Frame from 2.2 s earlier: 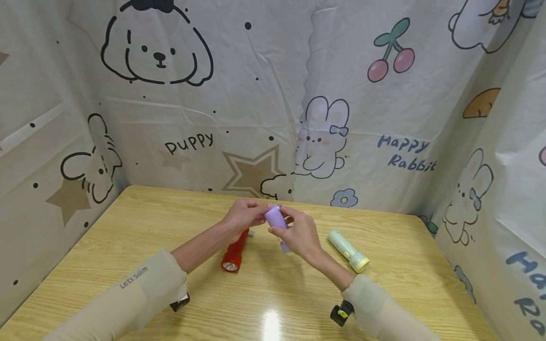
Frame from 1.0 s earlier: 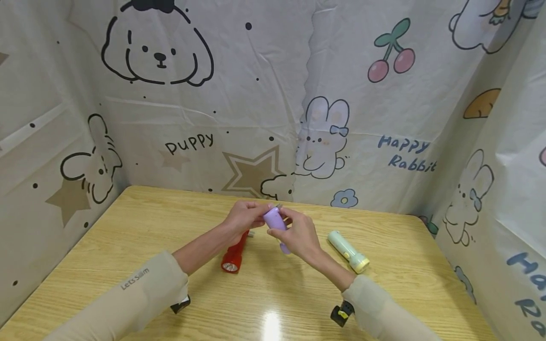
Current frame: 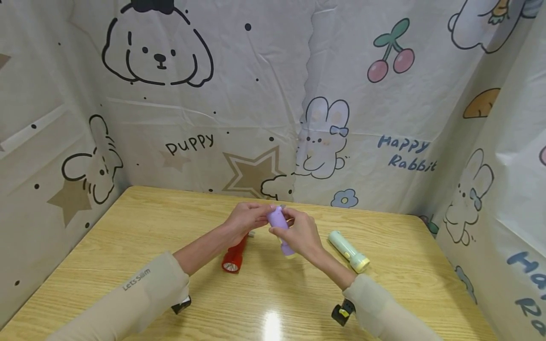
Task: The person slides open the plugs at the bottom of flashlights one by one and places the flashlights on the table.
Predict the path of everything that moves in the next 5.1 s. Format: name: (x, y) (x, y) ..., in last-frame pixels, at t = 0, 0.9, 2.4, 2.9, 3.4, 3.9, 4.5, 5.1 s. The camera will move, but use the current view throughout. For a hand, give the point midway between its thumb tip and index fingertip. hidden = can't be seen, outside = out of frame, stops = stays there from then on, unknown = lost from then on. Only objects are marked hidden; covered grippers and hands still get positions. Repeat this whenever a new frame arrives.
left hand: (268, 208) (270, 212) (271, 211) (271, 212) (272, 215) (272, 218) stops
right hand: (268, 221) (267, 221) (268, 221) (269, 224) (270, 227) (270, 229) stops

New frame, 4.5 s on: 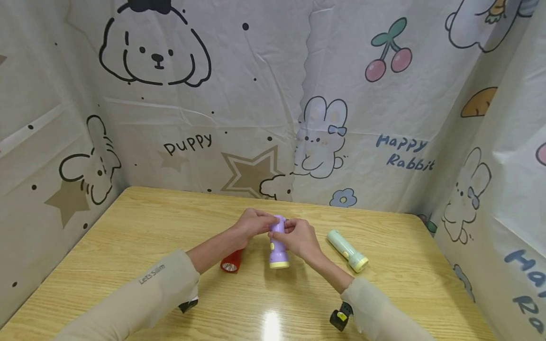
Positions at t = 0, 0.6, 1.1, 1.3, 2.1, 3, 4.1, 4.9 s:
left hand: (272, 218) (273, 219) (273, 220) (274, 220) (273, 224) (272, 227) stops

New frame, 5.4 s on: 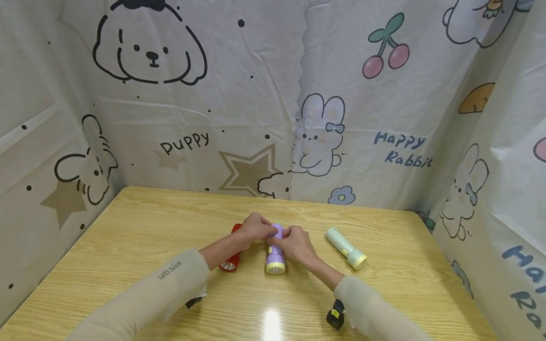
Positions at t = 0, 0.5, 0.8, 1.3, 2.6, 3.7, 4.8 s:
right hand: (271, 239) (271, 240) (271, 240) (271, 240) (271, 241) (281, 230) (293, 219)

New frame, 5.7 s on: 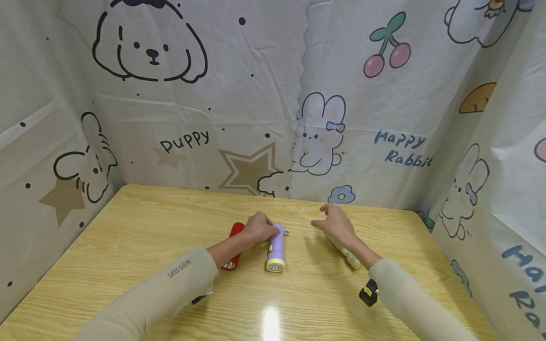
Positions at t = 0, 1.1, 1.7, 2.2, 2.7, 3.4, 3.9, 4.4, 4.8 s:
right hand: (309, 214) (320, 219) (324, 226) (326, 229) (328, 238) stops

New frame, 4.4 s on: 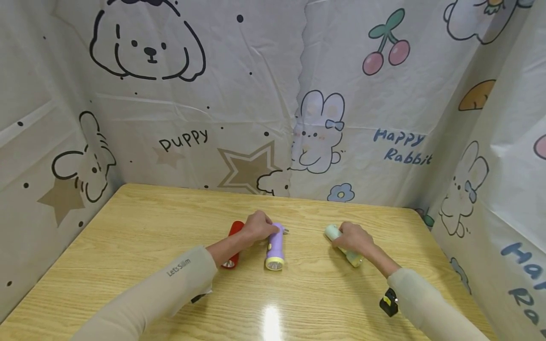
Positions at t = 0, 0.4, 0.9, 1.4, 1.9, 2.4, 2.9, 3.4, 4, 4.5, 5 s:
mint green flashlight: (344, 245) (344, 245) (344, 242) (341, 237) (339, 234) (337, 231) (335, 229) (334, 227) stops
left hand: (270, 226) (269, 226) (270, 227) (270, 226) (270, 226) (270, 226) (269, 226) (269, 226) (268, 223) (270, 207) (271, 198)
right hand: (329, 239) (330, 237) (330, 233) (327, 228) (326, 223) (324, 219) (323, 218) (321, 217) stops

